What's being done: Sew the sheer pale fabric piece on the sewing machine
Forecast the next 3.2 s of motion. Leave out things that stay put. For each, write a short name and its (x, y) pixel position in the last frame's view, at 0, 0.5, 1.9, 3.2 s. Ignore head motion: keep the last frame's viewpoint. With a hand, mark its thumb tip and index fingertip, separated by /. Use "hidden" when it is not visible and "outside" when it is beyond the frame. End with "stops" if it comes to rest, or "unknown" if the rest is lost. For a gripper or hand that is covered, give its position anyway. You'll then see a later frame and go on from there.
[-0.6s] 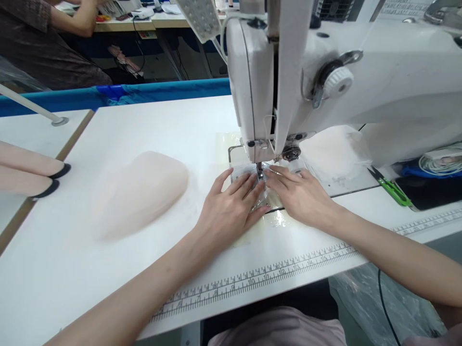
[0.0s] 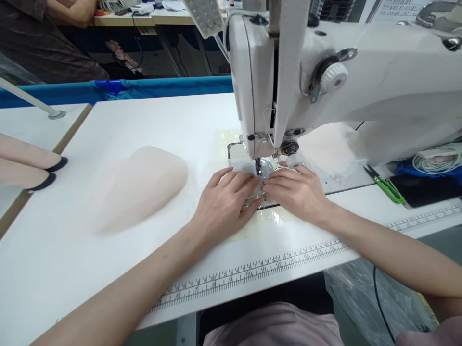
left hand: (260, 197)/(262, 181) (255, 193)/(265, 186) (255, 200)/(264, 189) (242, 180)/(246, 169)
right hand: (272, 183)/(265, 191) (268, 187)/(265, 192) (270, 189)/(262, 186) (281, 178)/(266, 176)

